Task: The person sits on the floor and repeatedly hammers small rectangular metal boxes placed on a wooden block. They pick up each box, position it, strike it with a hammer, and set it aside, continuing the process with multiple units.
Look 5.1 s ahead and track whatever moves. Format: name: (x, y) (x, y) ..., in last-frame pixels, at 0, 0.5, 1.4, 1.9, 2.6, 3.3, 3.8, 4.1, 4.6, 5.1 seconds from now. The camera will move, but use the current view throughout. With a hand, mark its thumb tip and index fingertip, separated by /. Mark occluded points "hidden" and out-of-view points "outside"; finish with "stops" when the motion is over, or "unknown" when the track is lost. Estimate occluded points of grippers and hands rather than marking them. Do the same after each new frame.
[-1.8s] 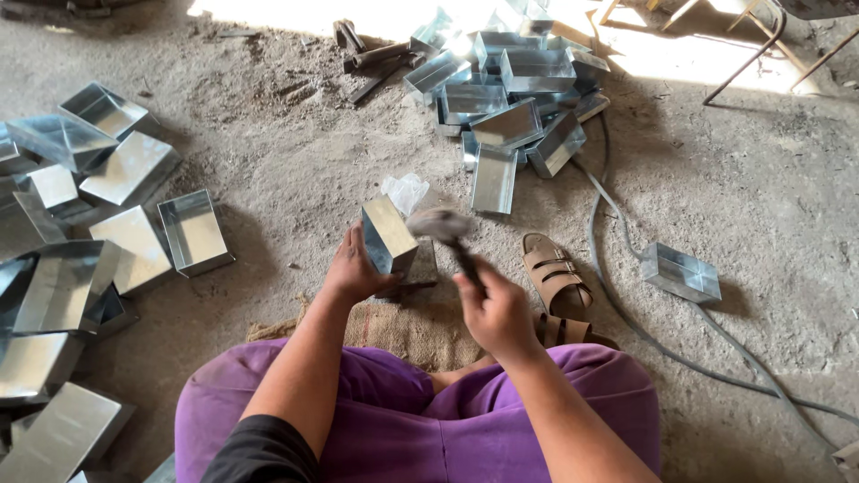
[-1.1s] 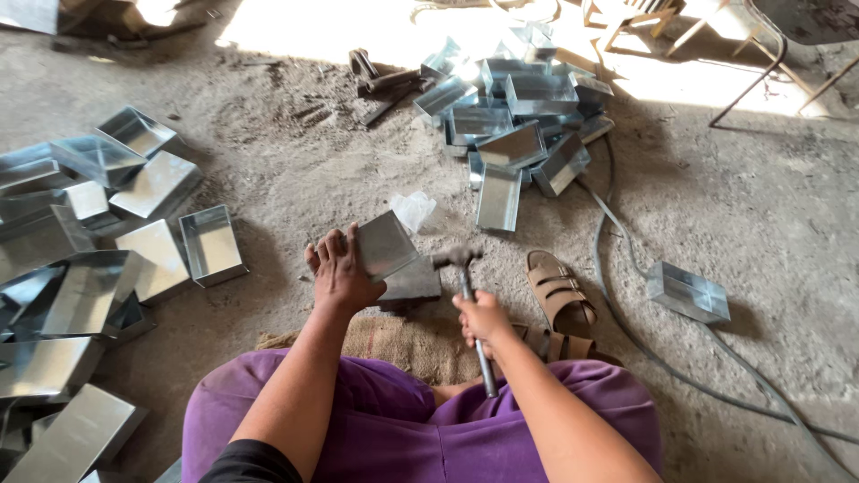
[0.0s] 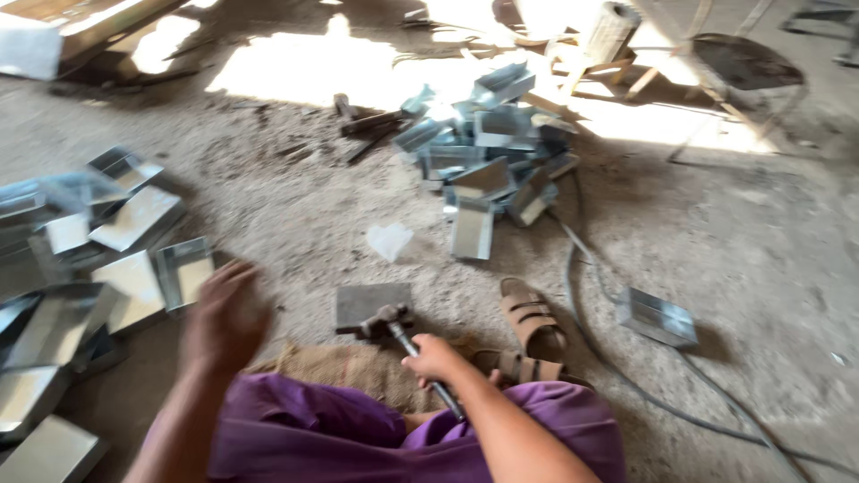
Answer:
ball-peen hammer: (405, 342) (428, 322) (415, 326) (436, 302) (460, 272) (428, 266) (584, 271) (378, 259) (391, 264) (427, 279)
rectangular sheet-metal box: hidden outside outside outside (342, 293) (342, 290) (398, 290) (393, 293) (395, 295) (355, 295)
left hand: (269, 306)/(255, 277) outside outside outside (365, 299)/(380, 266) (354, 282)/(358, 281) (370, 292)/(367, 274) (370, 294)/(368, 282) (366, 292)/(366, 275) (362, 296)/(370, 286)
right hand: (404, 361)/(410, 355) (425, 337)/(429, 338) (419, 341)/(416, 333) (433, 311)/(432, 318) (456, 295)/(460, 285) (430, 289)/(433, 281) (496, 267)/(502, 244) (395, 287)/(399, 268) (401, 291)/(403, 275) (436, 297)/(436, 289)

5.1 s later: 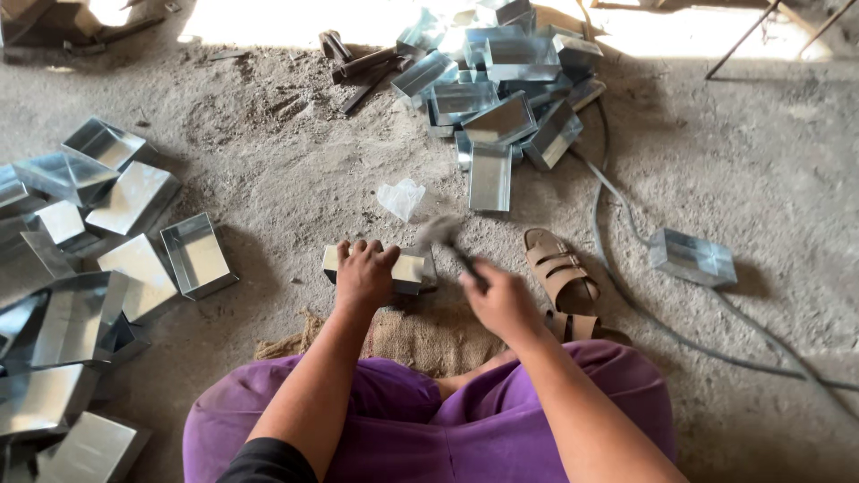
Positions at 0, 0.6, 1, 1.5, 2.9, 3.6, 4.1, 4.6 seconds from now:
ball-peen hammer: (456, 252) (461, 257) (448, 242) (447, 250) (421, 258) (554, 224) (443, 262) (549, 250)
rectangular sheet-metal box: (376, 270) (370, 277) (380, 280) (381, 276) (352, 290) (387, 247) (388, 248) (360, 294)
left hand: (383, 270)/(391, 259) (380, 260)/(384, 256) (404, 320)/(382, 246) (386, 320)/(380, 242) (363, 279)/(334, 259) (403, 285)/(354, 228) (403, 287)/(359, 226) (361, 281)/(335, 265)
right hand: (468, 273)/(467, 263) (468, 277)/(471, 267) (453, 266)/(454, 255) (452, 268)/(452, 261) (441, 275)/(440, 271) (514, 264)/(516, 250) (458, 283)/(457, 271) (500, 270)/(499, 263)

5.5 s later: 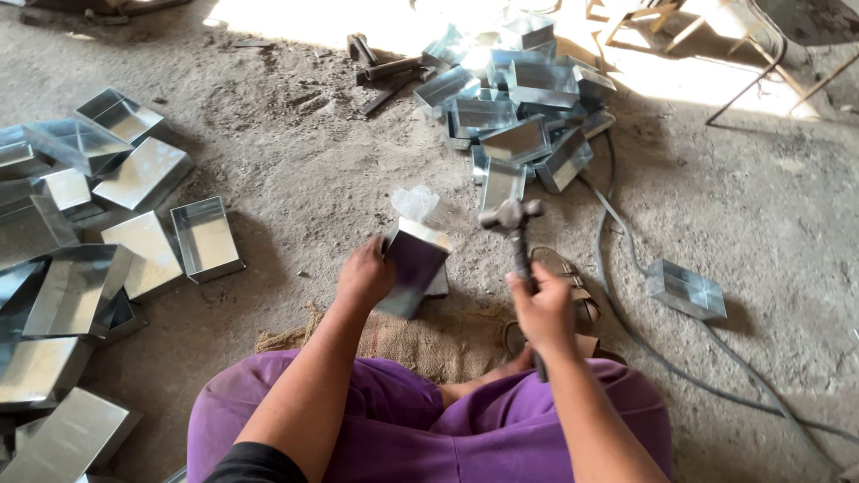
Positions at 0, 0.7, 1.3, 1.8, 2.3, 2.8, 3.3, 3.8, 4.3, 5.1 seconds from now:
ball-peen hammer: (519, 244) (432, 234) (504, 249) (501, 252) (594, 239) (506, 247) (669, 251) (527, 230) (465, 257) (443, 272)
rectangular sheet-metal box: (412, 267) (434, 262) (417, 273) (404, 268) (397, 268) (393, 268) (435, 264) (397, 263) (385, 262) (401, 275)
left hand: (386, 253)/(386, 248) (407, 268)/(398, 243) (393, 263)/(394, 247) (381, 255)/(378, 253) (392, 269)/(404, 249) (410, 256)/(411, 249) (409, 258)/(407, 243) (405, 249)/(409, 238) (389, 256)/(409, 247) (394, 307)/(404, 246)
right hand: (509, 272)/(511, 272) (448, 268)/(449, 245) (502, 280)/(501, 269) (503, 283)/(501, 274) (561, 273)/(564, 259) (507, 278)/(513, 264) (552, 267)/(546, 257) (518, 269)/(515, 260) (471, 281)/(479, 266) (453, 283)/(459, 272)

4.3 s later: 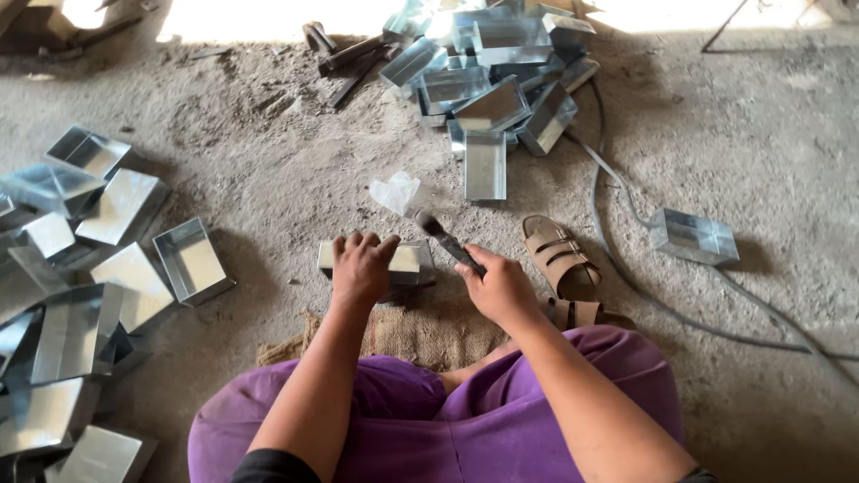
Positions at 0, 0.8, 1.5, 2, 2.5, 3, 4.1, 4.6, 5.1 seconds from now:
ball-peen hammer: (450, 244) (430, 263) (438, 253) (437, 273) (573, 218) (460, 250) (470, 242) (470, 244) (467, 232)
rectangular sheet-metal box: (373, 262) (397, 272) (380, 265) (377, 258) (365, 277) (373, 271) (384, 273) (392, 277) (392, 275)
left hand: (377, 254)/(395, 241) (391, 304)/(391, 241) (384, 298)/(368, 235) (379, 297)/(361, 231) (359, 268)/(329, 254) (375, 287)/(338, 238) (358, 278)/(341, 226) (410, 317)/(375, 241) (395, 322)/(384, 244)
right hand: (459, 268)/(466, 251) (441, 272)/(446, 260) (445, 274)/(447, 267) (447, 285)/(456, 277) (530, 260)/(524, 240) (462, 270)/(464, 273) (467, 263)/(466, 266) stops

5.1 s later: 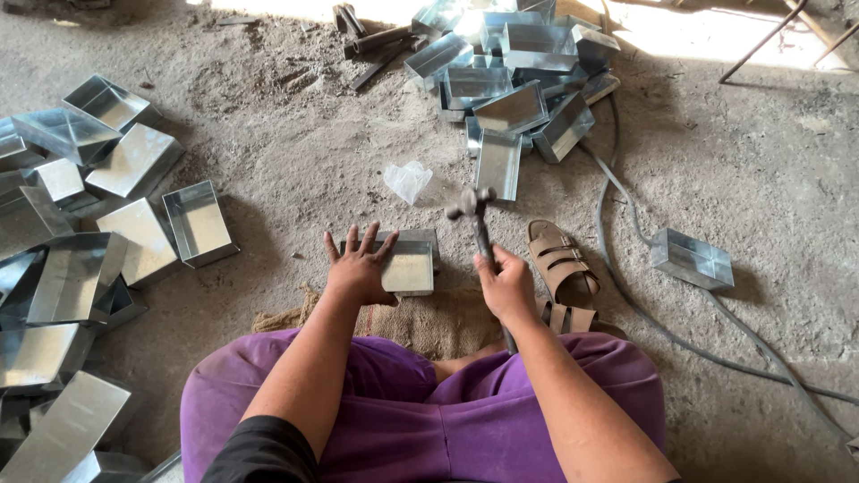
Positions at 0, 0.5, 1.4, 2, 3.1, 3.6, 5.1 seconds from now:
ball-peen hammer: (481, 229) (461, 236) (431, 271) (429, 281) (452, 259) stops
rectangular sheet-metal box: (395, 266) (395, 266) (396, 301) (452, 65) stops
rectangular sheet-metal box: hidden hidden hidden hidden (227, 424) (308, 243) (379, 265)
left hand: (398, 310)/(396, 232) (396, 309)/(396, 231) (388, 346)/(418, 263) (286, 275)/(249, 237) (229, 459)/(197, 401) (313, 288)/(285, 201) (364, 241)/(362, 230)
right hand: (475, 257)/(479, 264) (464, 262)/(469, 255) (437, 303)/(434, 298) (442, 312)/(443, 300) (447, 279)/(458, 277) (444, 270)/(452, 277) (457, 277)/(463, 265)

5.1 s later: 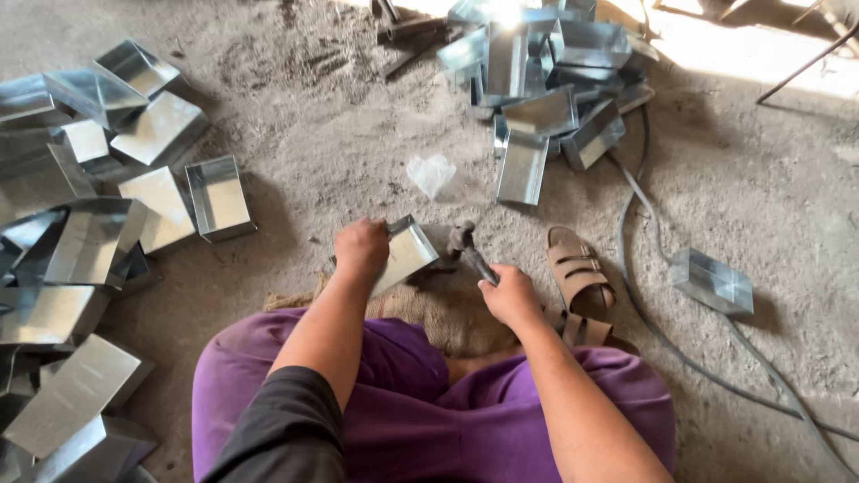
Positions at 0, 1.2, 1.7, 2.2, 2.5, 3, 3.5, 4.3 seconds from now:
ball-peen hammer: (475, 258) (533, 206) (469, 239) (482, 231) (619, 193) (426, 199) (519, 229) (483, 236)
rectangular sheet-metal box: (400, 255) (400, 230) (386, 227) (391, 231) (434, 231) (429, 233) (418, 237) (399, 228)
left hand: (388, 230)/(386, 218) (407, 220)/(415, 208) (399, 223)/(412, 217) (405, 222)/(413, 215) (408, 221)/(407, 207) (405, 226)/(401, 211) (397, 221)/(391, 206) (415, 265)/(391, 194)
right hand: (479, 275)/(485, 263) (524, 240)/(526, 227) (480, 257)/(481, 239) (484, 253)/(486, 248) (586, 236)/(584, 227) (442, 228)/(444, 219) (512, 257)/(512, 252) (479, 259)/(483, 254)

